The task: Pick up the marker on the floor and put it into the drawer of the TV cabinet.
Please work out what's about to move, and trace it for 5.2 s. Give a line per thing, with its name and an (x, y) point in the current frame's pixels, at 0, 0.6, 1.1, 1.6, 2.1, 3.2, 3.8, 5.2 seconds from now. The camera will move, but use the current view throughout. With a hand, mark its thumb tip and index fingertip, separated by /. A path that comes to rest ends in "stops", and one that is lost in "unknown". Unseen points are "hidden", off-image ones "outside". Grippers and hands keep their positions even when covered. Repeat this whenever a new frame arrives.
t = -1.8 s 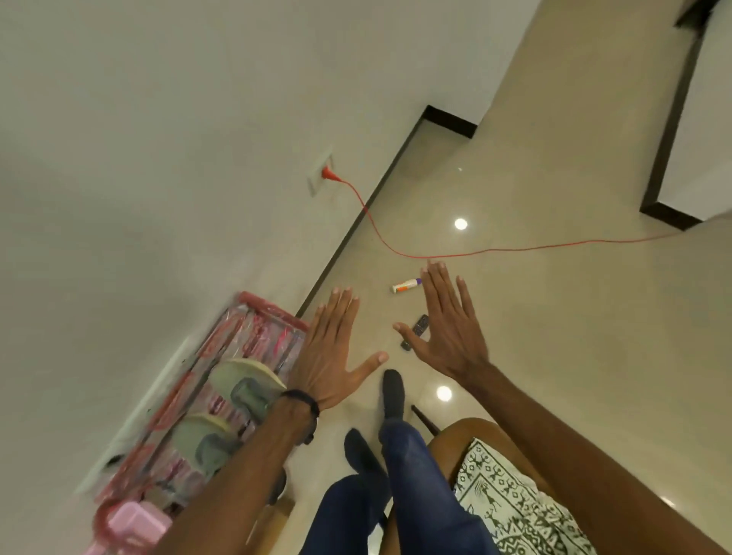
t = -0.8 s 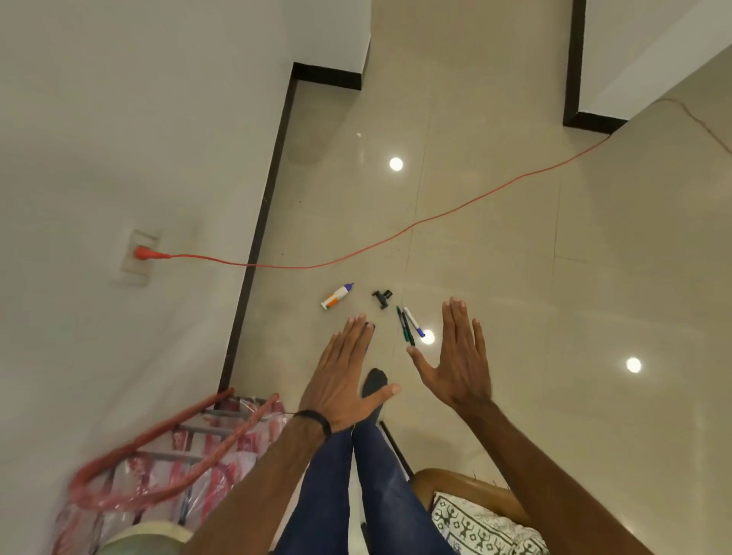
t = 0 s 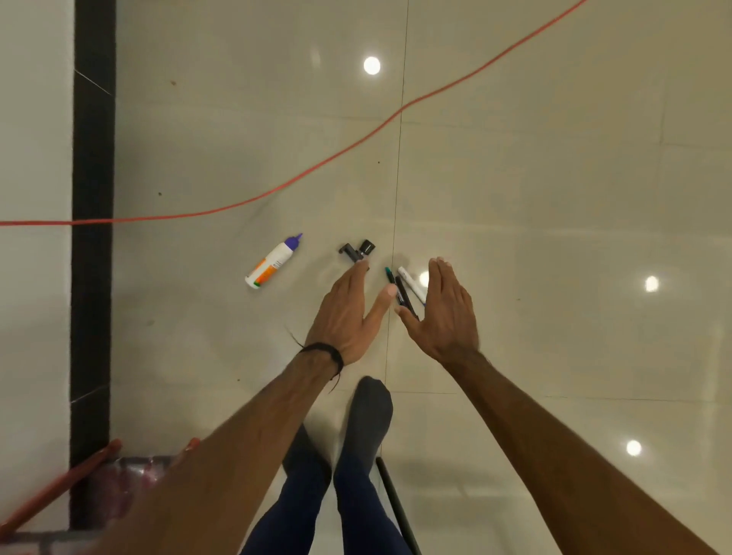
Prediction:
left hand: (391, 288)/(363, 258) (389, 307)/(388, 311) (387, 301)/(385, 307) (387, 306)/(385, 313) (380, 301)/(383, 305) unknown
right hand: (396, 305)/(435, 265) (399, 303)/(420, 283) (399, 303)/(412, 292) (397, 303)/(407, 298) (400, 302)/(403, 301) unknown

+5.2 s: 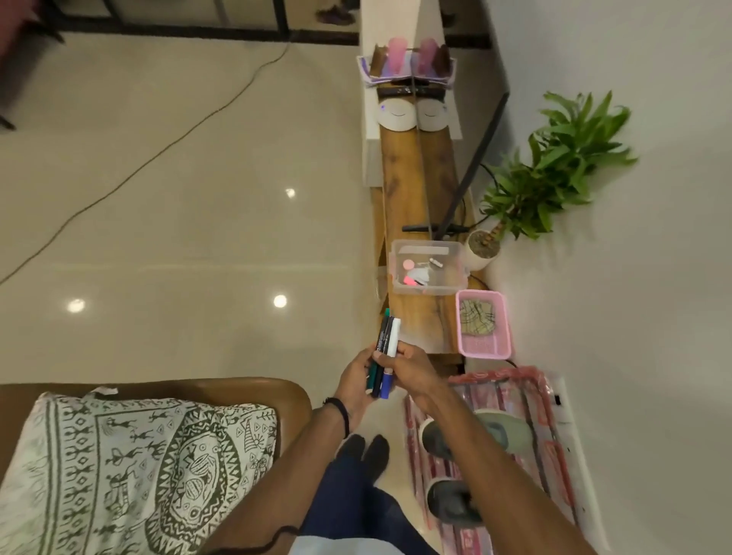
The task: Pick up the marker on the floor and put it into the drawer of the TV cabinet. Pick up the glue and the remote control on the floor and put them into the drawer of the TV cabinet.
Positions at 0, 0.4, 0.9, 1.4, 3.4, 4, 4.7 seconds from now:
bunch of markers (green, black, white-blue): (384, 354) (368, 318) (357, 257) (341, 266) (385, 277) (379, 280) (379, 280)
left hand: (374, 352)/(389, 355) (353, 313)/(371, 320) (335, 233)/(349, 243) (322, 229)/(330, 243) (366, 265)/(370, 264) (345, 249)/(356, 244) (374, 361)/(408, 363)
right hand: (375, 354)/(375, 347) (358, 318)/(356, 313) (341, 243)/(343, 243) (329, 246)/(332, 247) (383, 272)/(388, 278) (355, 268)/(376, 270) (371, 397)/(388, 433)

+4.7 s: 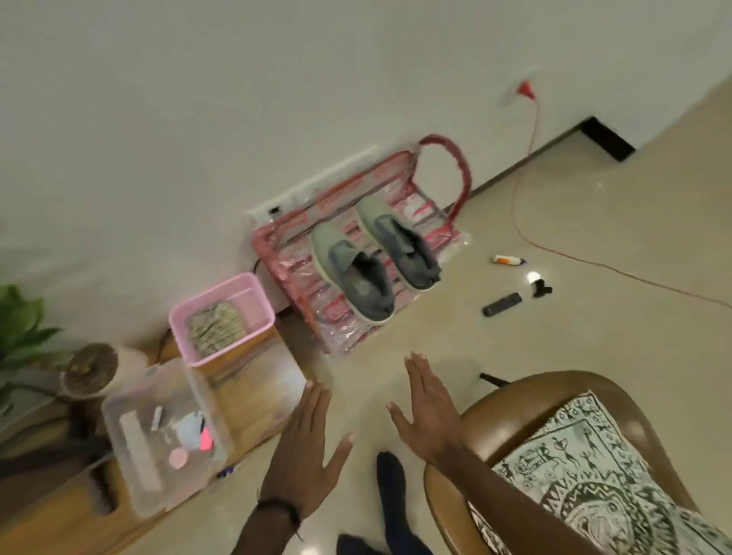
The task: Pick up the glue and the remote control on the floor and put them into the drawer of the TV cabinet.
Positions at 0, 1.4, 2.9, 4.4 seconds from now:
white and orange glue bottle with blue cap: (508, 260) (508, 260) (508, 260) (548, 251)
black remote control: (502, 304) (502, 304) (502, 304) (569, 269)
left hand: (360, 429)/(334, 380) (600, 260)/(599, 217) (526, 273)/(526, 256) (561, 244)/(552, 245)
right hand: (397, 400)/(419, 357) (637, 296)/(688, 291) (528, 297)/(542, 306) (566, 259)/(574, 263)

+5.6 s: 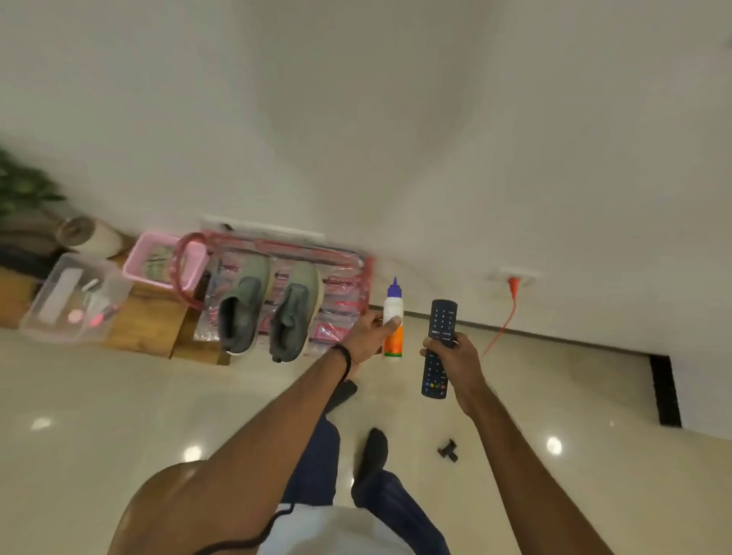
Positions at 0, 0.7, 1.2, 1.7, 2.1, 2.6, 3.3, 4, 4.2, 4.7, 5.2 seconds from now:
white and orange glue bottle with blue cap: (393, 320) (101, 366) outside outside outside outside (10, 398) (76, 360) (84, 353) (105, 343) (122, 343)
black remote control: (438, 349) (168, 347) (46, 353) outside outside outside (83, 391) (137, 330) (141, 329) (126, 341) (127, 347)
left hand: (394, 320)/(387, 317) (107, 357)/(122, 358) outside/(14, 371) outside outside outside (30, 394)/(35, 401) (86, 357)/(92, 360) (92, 352)/(99, 353) (114, 336)/(118, 337) (132, 332)/(133, 329)
right hand: (422, 341)/(431, 335) (148, 351)/(155, 335) (13, 364)/(27, 347) outside outside outside (66, 391)/(81, 386) (126, 332)/(134, 329) (129, 330)/(137, 330) (115, 341)/(122, 337) (116, 383)/(110, 374)

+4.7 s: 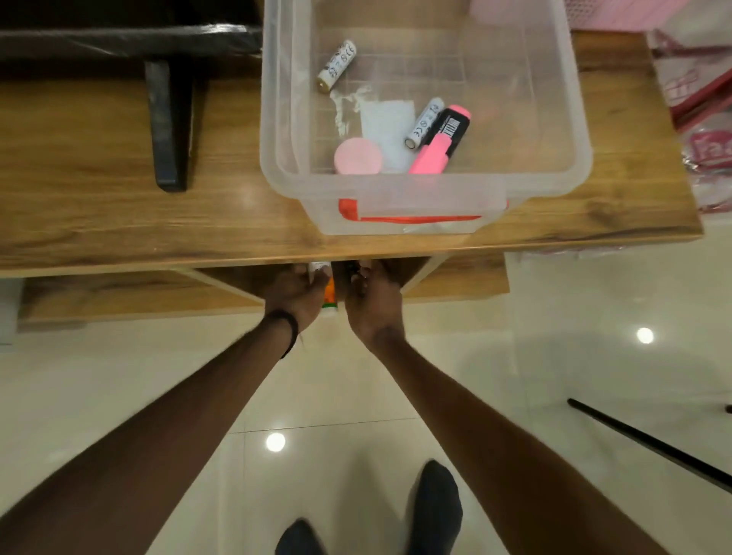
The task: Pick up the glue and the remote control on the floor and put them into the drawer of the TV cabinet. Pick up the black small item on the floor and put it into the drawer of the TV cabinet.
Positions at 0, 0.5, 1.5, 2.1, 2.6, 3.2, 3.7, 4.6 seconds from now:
white and orange glue bottle with blue cap: (325, 281) (336, 283) (358, 287) stops
black remote control: (352, 272) (363, 284) (363, 284) hidden hidden hidden hidden hidden
left hand: (328, 267)/(321, 272) (346, 255)/(323, 258) outside unknown
right hand: (351, 272)/(354, 262) (400, 363)/(392, 344) outside unknown

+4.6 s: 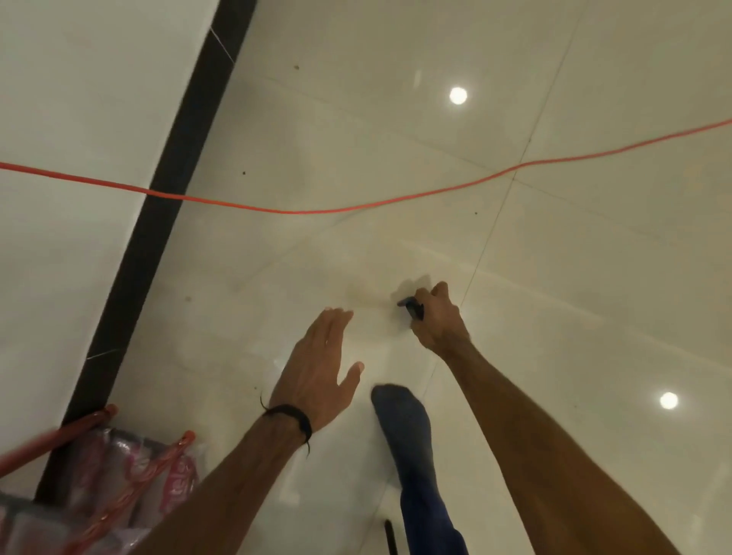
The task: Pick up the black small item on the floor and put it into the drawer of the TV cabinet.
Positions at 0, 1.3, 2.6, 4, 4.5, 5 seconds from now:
small black phone clamp: (413, 307) hidden hidden hidden outside outside

